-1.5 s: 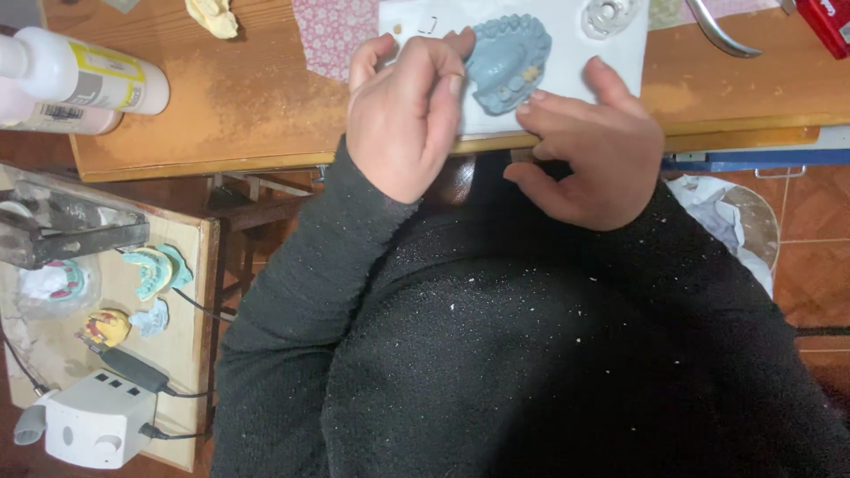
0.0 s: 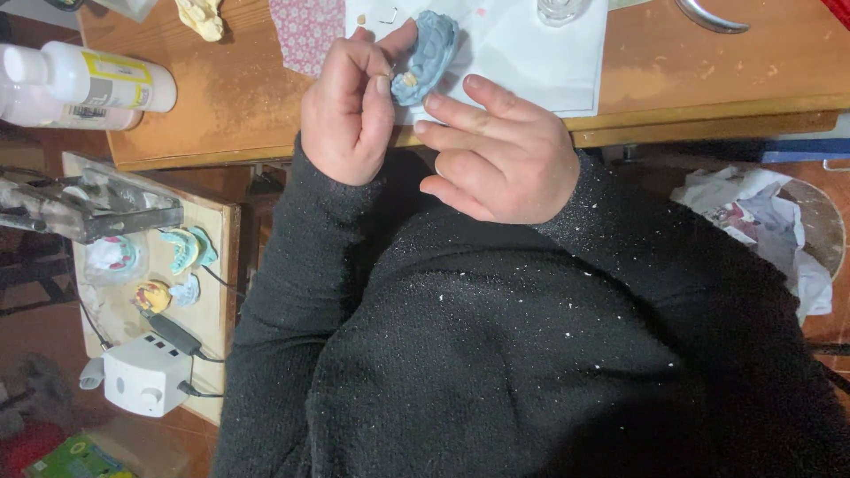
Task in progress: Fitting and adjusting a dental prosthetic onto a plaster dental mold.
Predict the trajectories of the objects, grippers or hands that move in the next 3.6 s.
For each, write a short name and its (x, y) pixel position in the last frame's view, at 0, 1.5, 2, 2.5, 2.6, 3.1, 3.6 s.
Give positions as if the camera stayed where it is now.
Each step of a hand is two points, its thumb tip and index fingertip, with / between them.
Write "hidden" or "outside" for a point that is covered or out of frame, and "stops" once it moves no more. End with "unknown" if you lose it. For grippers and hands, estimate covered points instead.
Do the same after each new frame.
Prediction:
blue plaster dental mold: (426, 57) (449, 60) (449, 60) (445, 57) (446, 55) (446, 47) (451, 43)
left hand: (376, 75)/(379, 73) (329, 62)/(335, 65) (289, 72)/(290, 48) (456, 114)/(431, 76) (450, 116)/(432, 76) (434, 99)/(422, 58) (436, 87)/(430, 75)
right hand: (428, 179)/(456, 164) (512, 128)/(521, 127) (522, 123)/(536, 123) (507, 115)/(527, 108) (504, 116)/(523, 107) (507, 127)/(498, 105) (492, 132)/(491, 114)

